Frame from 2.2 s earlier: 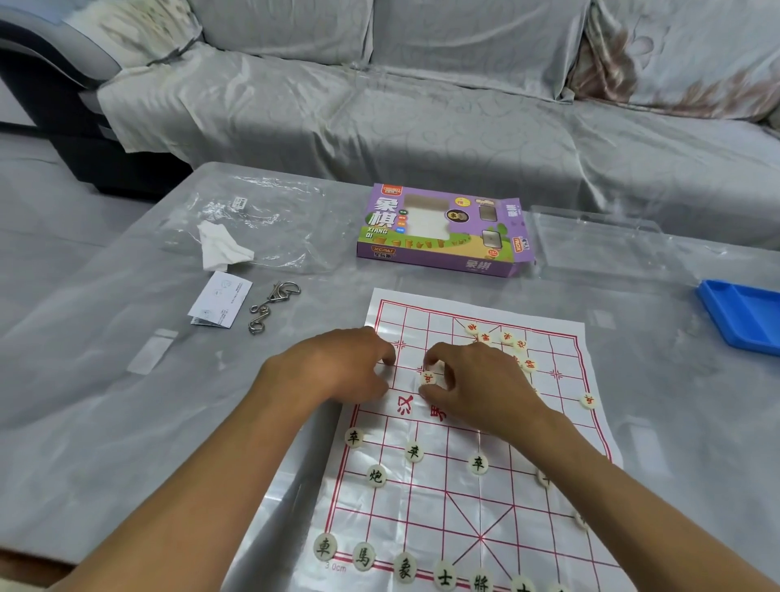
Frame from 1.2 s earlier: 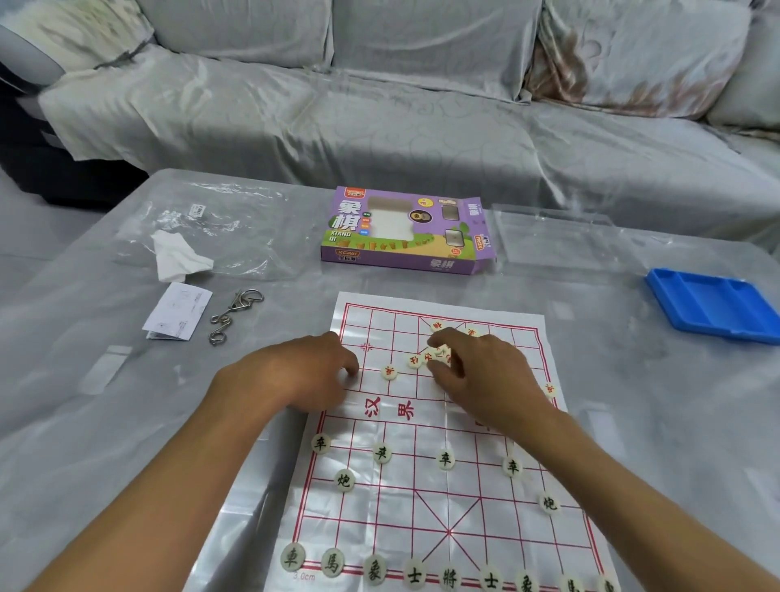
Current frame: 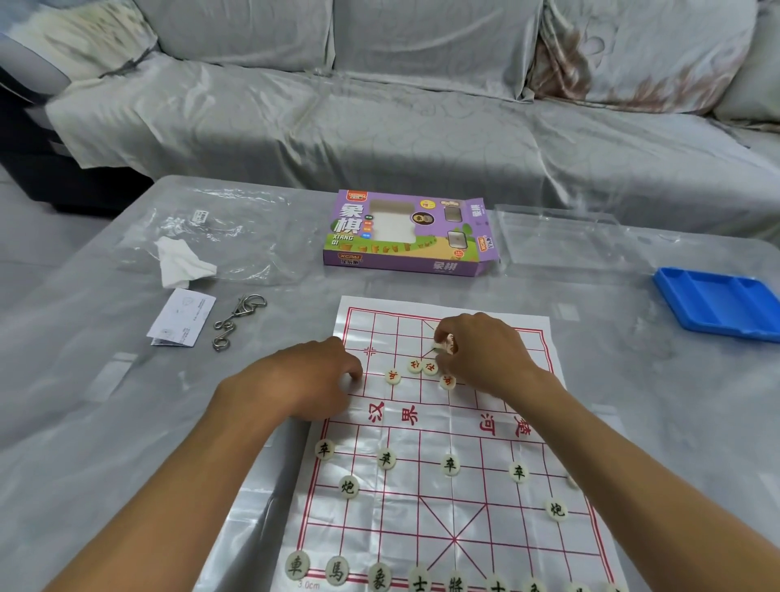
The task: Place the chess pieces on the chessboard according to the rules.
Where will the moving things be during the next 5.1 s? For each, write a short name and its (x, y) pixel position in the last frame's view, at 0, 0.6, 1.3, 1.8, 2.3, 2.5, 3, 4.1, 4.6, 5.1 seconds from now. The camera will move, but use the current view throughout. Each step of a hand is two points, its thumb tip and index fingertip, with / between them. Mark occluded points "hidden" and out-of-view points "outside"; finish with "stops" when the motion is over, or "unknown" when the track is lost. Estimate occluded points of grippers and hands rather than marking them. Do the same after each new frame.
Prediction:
round red soldier piece: (444, 347) (440, 348) (362, 359) (343, 369) (339, 372) hidden hidden hidden hidden hidden
round red cannon piece: (488, 342) (488, 342) (488, 342) (488, 342) (488, 342) (488, 342) (488, 342) (482, 340) (526, 354) (531, 363)
left hand: (349, 390)/(364, 377) (349, 390)/(364, 377) (317, 372)/(330, 350) (293, 369)/(325, 347) (316, 364)/(335, 343) (354, 363)/(364, 348) (360, 361)/(376, 366) (360, 366)/(377, 364) (367, 369)/(380, 355) (366, 372)/(381, 355)
right hand: (434, 350)/(434, 336) (430, 351)/(439, 341) (357, 364)/(348, 347) (332, 371)/(336, 354) (350, 364)/(345, 337) (479, 337)/(474, 337) (516, 349)/(506, 347) (481, 342)/(482, 332) (521, 358)/(512, 348) (526, 368)/(520, 355)

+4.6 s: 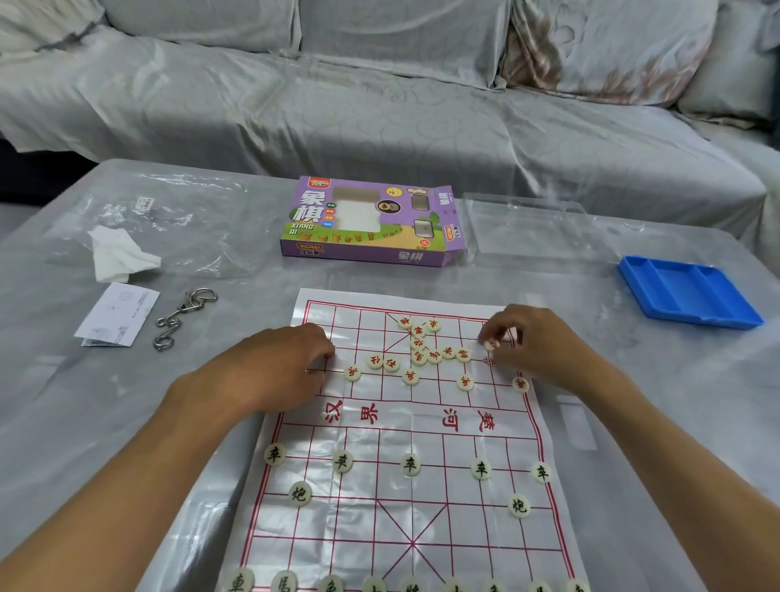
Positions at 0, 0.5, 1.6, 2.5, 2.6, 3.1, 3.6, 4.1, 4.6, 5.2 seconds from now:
round red cannon piece: (417, 343) (417, 343) (417, 343) (417, 343) (417, 343) (417, 343) (417, 337) (420, 332) (393, 336) (338, 344)
left hand: (324, 366)/(340, 351) (323, 369)/(341, 351) (304, 364)/(335, 355) (303, 346)/(335, 340) (298, 347)/(333, 339) (296, 346)/(334, 344) (302, 343)/(335, 342) (312, 343)/(334, 342) (308, 346)/(335, 339) (297, 346)/(326, 307)
right hand: (487, 350)/(478, 340) (491, 360)/(485, 347) (400, 358)/(398, 344) (455, 319)/(449, 318) (460, 333)/(453, 332) (441, 335)/(428, 330) (413, 330)/(427, 337) (407, 332)/(419, 323) (386, 338)/(383, 321) (334, 349)/(333, 331)

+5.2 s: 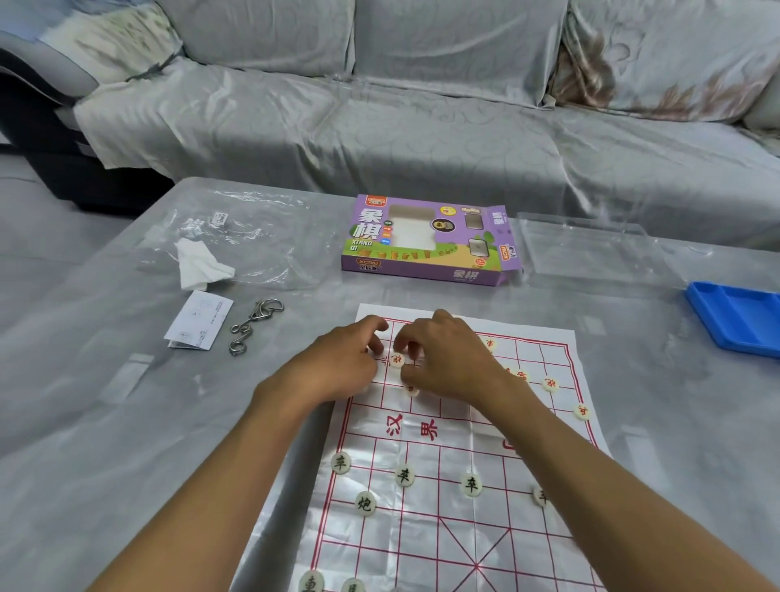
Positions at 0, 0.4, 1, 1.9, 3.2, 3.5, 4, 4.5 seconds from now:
round red chariot piece: (489, 345) (489, 345) (489, 345) (489, 345) (568, 343) (568, 346) (573, 348) (578, 350)
left hand: (361, 358)/(387, 322) (364, 361)/(392, 328) (370, 361)/(395, 339) stops
right hand: (395, 363)/(392, 345) (388, 359)/(383, 347) (535, 332)/(525, 333) (516, 371)/(513, 357) (566, 346)/(563, 335) (566, 347)/(564, 339) (543, 348)/(538, 341) (490, 383)/(487, 360)

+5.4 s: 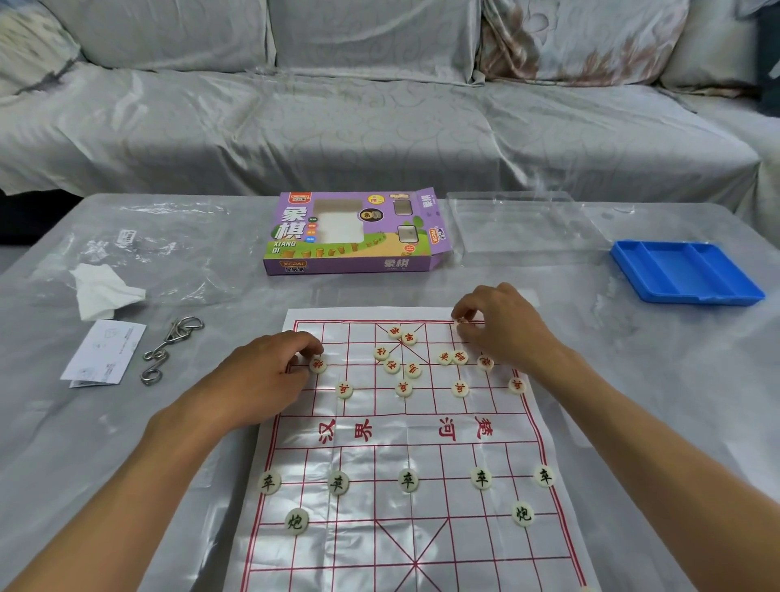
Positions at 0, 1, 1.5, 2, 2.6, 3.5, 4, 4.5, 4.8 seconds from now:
round red elephant piece: (408, 338) (408, 338) (408, 338) (408, 338) (408, 338) (414, 342) (417, 345) (460, 312) (451, 320)
right hand: (456, 318)/(451, 309) (439, 340)/(426, 324) (428, 363)/(409, 346) (457, 353)/(443, 327) (450, 357)/(447, 340) (394, 332)/(422, 328) (409, 348)/(407, 329) (452, 319)/(457, 307) (444, 324)/(448, 310)

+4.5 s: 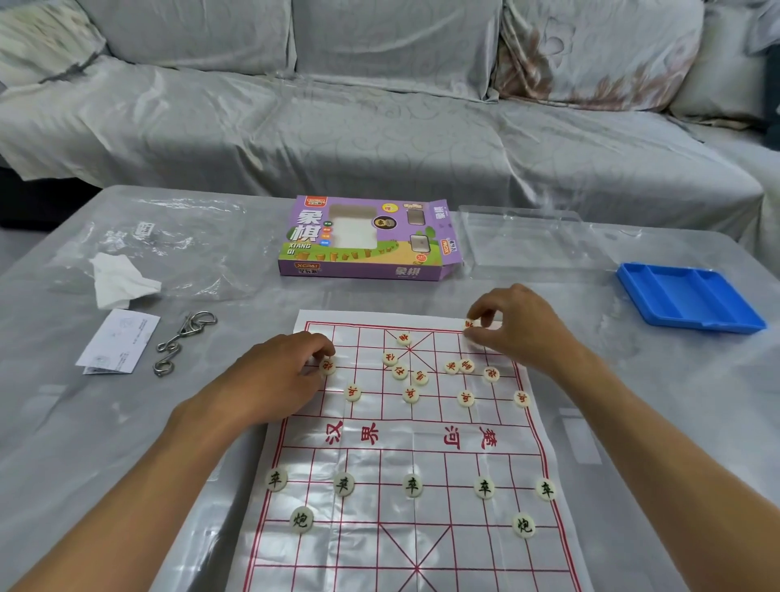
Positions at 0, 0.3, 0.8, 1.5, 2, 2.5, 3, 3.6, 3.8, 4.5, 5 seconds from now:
round red advisor piece: (400, 371) (400, 371) (400, 371) (403, 366) (435, 343) (434, 345) (436, 331) (433, 332) (433, 332) (433, 332) hidden
round red general piece: (467, 365) (467, 365) (467, 365) (467, 365) (467, 365) (467, 365) (467, 365) (467, 365) (467, 365) (460, 348) (407, 336)
right hand: (461, 329)/(466, 318) (452, 334)/(456, 320) (468, 347)/(470, 336) (383, 363)/(401, 350) (432, 344)/(426, 324) (423, 343)/(426, 323) (430, 328)/(426, 305) (462, 333)/(455, 324) (476, 348)/(470, 339) (453, 347)/(459, 335) (401, 333)/(402, 320)

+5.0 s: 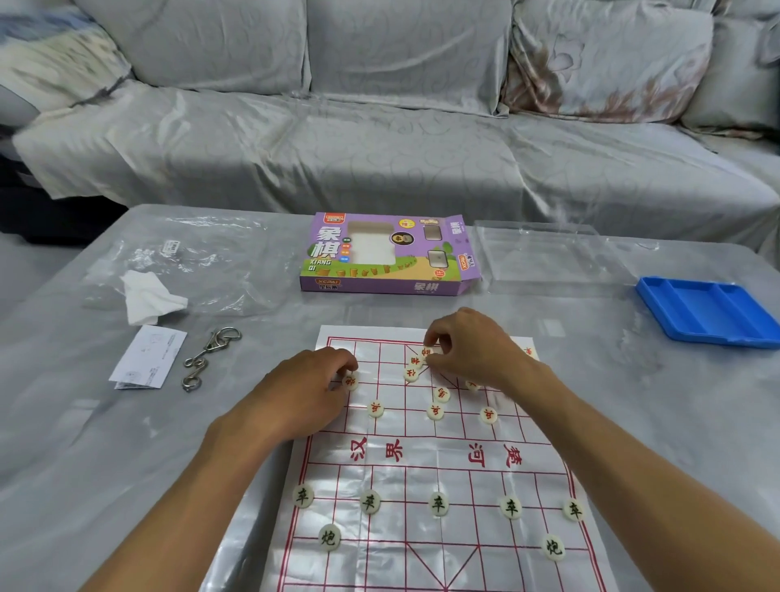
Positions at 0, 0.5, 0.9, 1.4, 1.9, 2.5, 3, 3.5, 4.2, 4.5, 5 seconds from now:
round red advisor piece: (411, 373) (411, 373) (411, 373) (410, 375) (406, 339) stops
round red elephant piece: (416, 361) (416, 361) (416, 361) (416, 361) (416, 361) (416, 361) (415, 365) (379, 337) stops
right hand: (422, 349)/(423, 336) (427, 343)/(427, 328) (430, 362)/(416, 339) (403, 374)/(398, 359) (399, 340)/(402, 327) (421, 352)/(423, 338) (412, 367)/(415, 352) (379, 338)/(383, 324) (414, 336)/(414, 329) (471, 354)/(465, 351) (447, 349)/(443, 335)

